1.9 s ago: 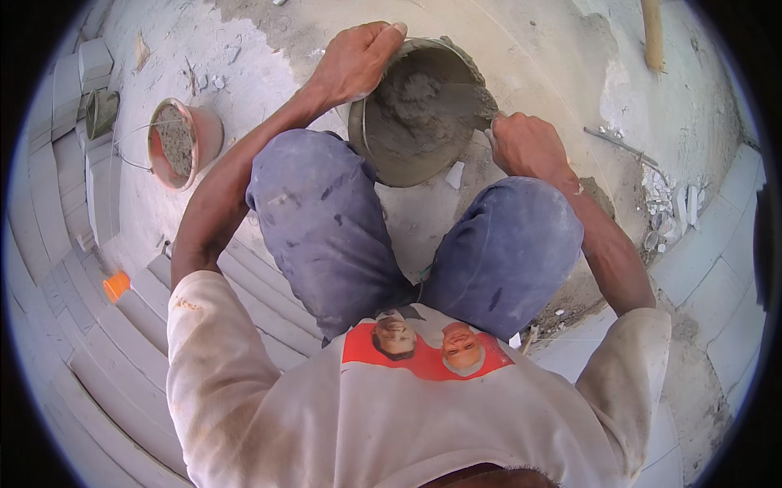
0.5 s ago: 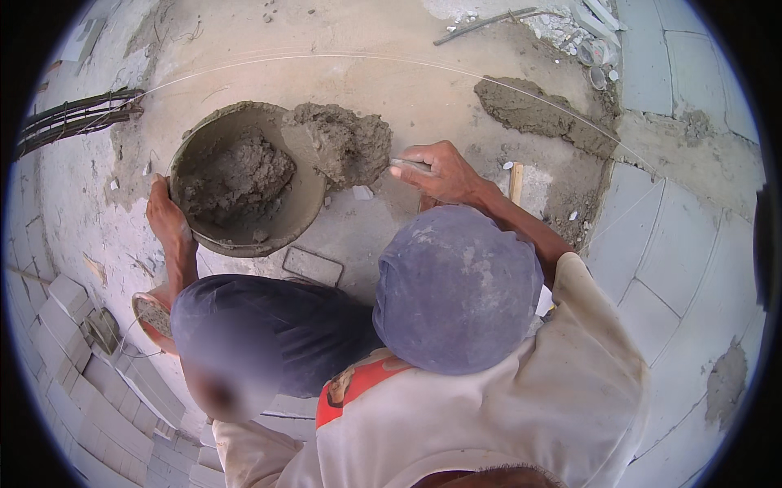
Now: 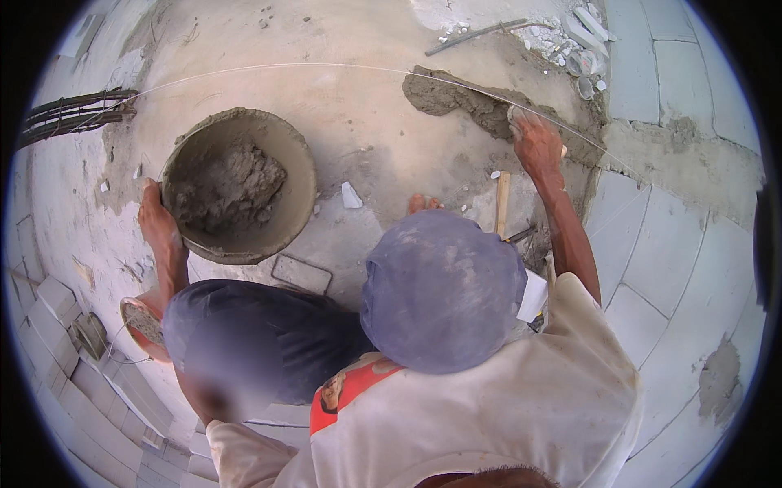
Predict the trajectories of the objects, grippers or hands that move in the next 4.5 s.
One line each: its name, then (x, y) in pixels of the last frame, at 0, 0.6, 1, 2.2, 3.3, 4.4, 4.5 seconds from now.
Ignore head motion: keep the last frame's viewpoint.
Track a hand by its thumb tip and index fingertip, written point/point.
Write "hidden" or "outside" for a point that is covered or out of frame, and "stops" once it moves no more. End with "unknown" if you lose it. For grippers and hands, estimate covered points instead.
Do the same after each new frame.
dark gray-green mortar bucket: (238, 185) (252, 196) (256, 196) (237, 190) (255, 192) (241, 186) (240, 185)
mason's trowel: (491, 110) (262, 119) (245, 206) (264, 202) (290, 126) (388, 124) (461, 105)
left hand: (149, 180)/(169, 189) (180, 148)/(196, 160) (192, 149)/(206, 159) (152, 188)/(168, 206) (181, 149)/(198, 165) (153, 178)/(169, 188) (154, 177)/(168, 185)
right hand: (515, 126)/(517, 114) (310, 136)/(307, 123) (292, 195)/(280, 186) (306, 215)/(317, 210) (338, 149)/(340, 133) (434, 164)/(435, 145) (485, 143)/(491, 127)

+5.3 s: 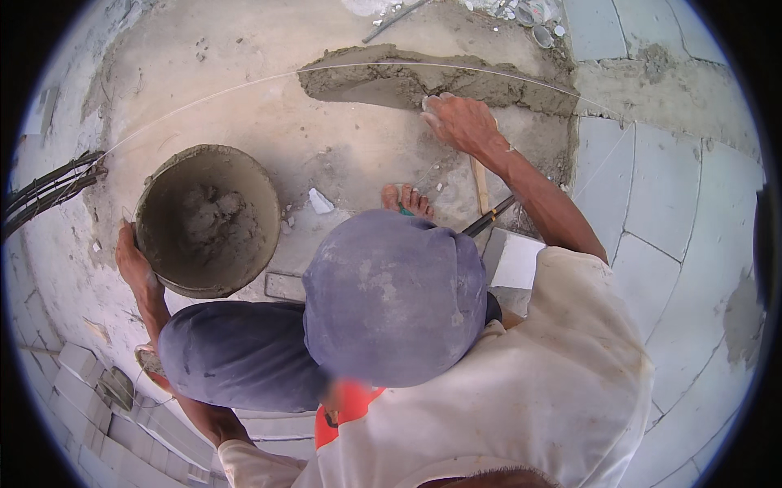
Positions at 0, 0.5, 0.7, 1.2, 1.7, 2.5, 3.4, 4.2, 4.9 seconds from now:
dark gray-green mortar bucket: (208, 221) (209, 218) (212, 219) (223, 209) (228, 242) (235, 250) (206, 216) (208, 215) (222, 229)
mason's trowel: (393, 94) (542, 107) (567, 114) (240, 153) (252, 213) (279, 223) (233, 208) (338, 96) (231, 231)
left hand: (123, 223)/(146, 221) (125, 217)/(148, 213) (128, 220)/(149, 220) (147, 181)/(164, 193) (170, 210)/(184, 215) (183, 236)/(200, 234) (134, 235)/(152, 243) (133, 226)/(152, 231) (157, 196)/(173, 201)
right hand: (429, 117)/(435, 109) (570, 127)/(575, 120) (599, 136)/(599, 133) (290, 165)/(287, 149) (294, 207)/(279, 201) (302, 224)/(296, 209) (281, 213)/(298, 210) (370, 129)/(362, 107) (281, 219)/(272, 212)

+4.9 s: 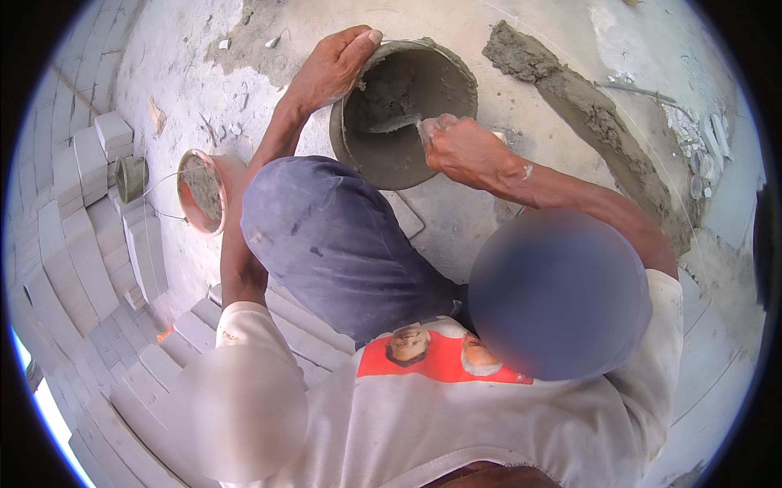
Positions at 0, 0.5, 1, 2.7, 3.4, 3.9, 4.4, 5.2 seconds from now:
dark gray-green mortar bucket: (404, 113) (412, 109) (418, 104) (304, 90) (302, 93) (306, 91) (295, 94) (323, 80)
mason's trowel: (395, 123) (432, 80) (429, 97) (513, 43) (514, 62) (566, 104) (604, 168) (287, 96)
left hand: (376, 35)/(374, 54) (382, 33)/(379, 48) (386, 32)/(381, 56) (213, 100)/(238, 112) (220, 86)/(241, 95) (233, 70)/(254, 81) (201, 131)/(221, 123) (241, 67)/(254, 79)
right hand: (449, 150)/(445, 139) (477, 120)/(481, 119) (473, 131)/(474, 126) (533, 78)/(533, 68) (513, 95)/(522, 106) (579, 137)/(587, 137) (619, 199)/(624, 189) (344, 78)/(337, 70)

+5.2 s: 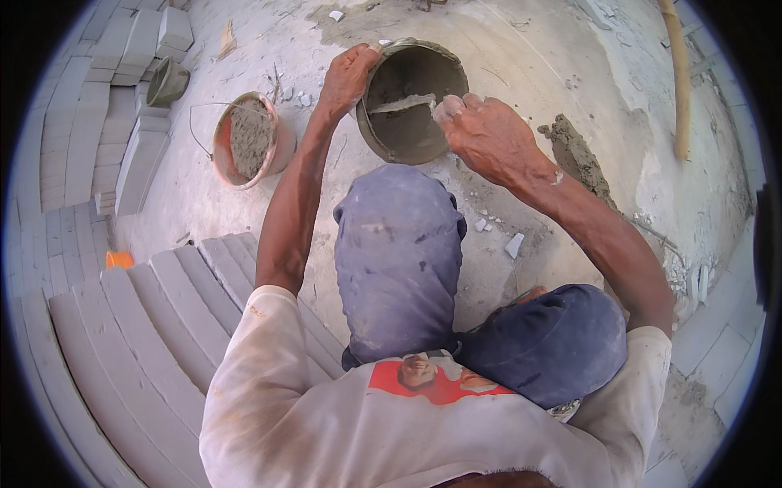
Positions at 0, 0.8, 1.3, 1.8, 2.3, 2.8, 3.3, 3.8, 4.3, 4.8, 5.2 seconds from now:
dark gray-green mortar bucket: (412, 101) (420, 108) (428, 113) (430, 112) (375, 59) (294, 24) stops
orange mortar bucket with wire handle: (253, 140) (253, 140) (253, 140) (253, 140) (253, 140) (253, 140) (271, 129) (420, 143) (427, 147) (457, 147) (460, 156)
mason's trowel: (408, 104) (427, 122) (441, 97) (416, 135) (576, 131) (538, 132) (489, 137) (514, 132) (499, 133) (479, 168) (487, 187)
left hand: (376, 49)/(376, 67) (392, 53)/(383, 75) (398, 67)/(390, 86) (400, 67)/(394, 88) (297, 51)/(314, 60) (257, 71)/(227, 87) (244, 86)/(263, 105) (332, 117)/(349, 143) (355, 124)/(370, 132) (398, 118)/(413, 127) (402, 136)/(414, 144)
right hand: (466, 121)/(462, 111) (465, 141)/(466, 137) (462, 133)/(462, 128) (440, 168)/(437, 167) (577, 178)/(588, 163) (504, 224)/(506, 227) (491, 189)/(490, 188) (515, 186)/(519, 188) (529, 169)/(543, 159) (486, 185)/(499, 184) (500, 206)/(509, 204)

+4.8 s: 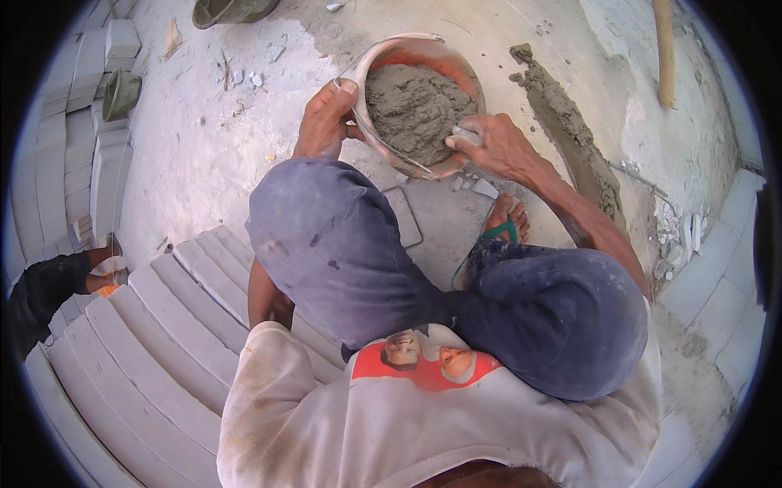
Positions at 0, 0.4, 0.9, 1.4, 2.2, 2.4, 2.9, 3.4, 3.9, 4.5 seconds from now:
orange mortar bucket with wire handle: (419, 106) (424, 115) (412, 110) (372, 118) (417, 110) (419, 105) (424, 122) (423, 119) (397, 110) (382, 117)
mason's trowel: (446, 126) (458, 146) (438, 150) (491, 44) (463, 80) (441, 83) (466, 122) (419, 140) (422, 95) (529, 35)
left hand: (349, 85)/(367, 92) (354, 103)/(370, 110) (333, 98)/(353, 98) (285, 122)/(311, 117) (343, 78)/(358, 88) (352, 67)/(369, 76) (352, 101)/(370, 101) (353, 90)/(371, 93) (310, 96)/(334, 96) (290, 119)/(314, 112)
right hand: (456, 144)/(470, 140) (473, 164)/(483, 161) (448, 167)/(456, 165) (516, 90)/(520, 85) (496, 101)/(506, 91) (471, 108)/(471, 88) (495, 153)/(503, 148) (439, 165)/(449, 174) (463, 136)/(465, 148) (538, 78)/(545, 73)

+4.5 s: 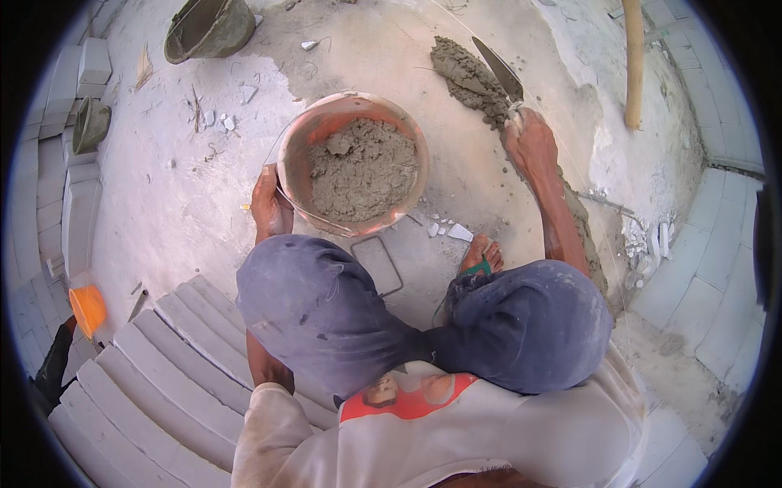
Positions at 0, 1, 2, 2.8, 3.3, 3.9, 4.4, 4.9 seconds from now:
orange mortar bucket with wire handle: (353, 163) (395, 169) (359, 165) (402, 167) (411, 174) (408, 166) (357, 158) (356, 161)
mason's trowel: (502, 76) (406, 202) (427, 24) (479, 154) (429, 202) (424, 209) (395, 150) outside
left hand: (262, 171)/(286, 163) (324, 129)/(340, 142) (271, 168)/(289, 175) (343, 121)/(350, 133) (358, 122)/(363, 139) (355, 112)/(362, 130) (275, 132)/(296, 140) (271, 147)/(291, 154)
right hand: (509, 120)/(516, 113) (421, 219)/(428, 218) (451, 65)/(455, 66) (515, 186)/(523, 173) (446, 214)/(457, 219) (440, 225)/(441, 221) (444, 176)/(451, 195) (426, 31)/(430, 34)

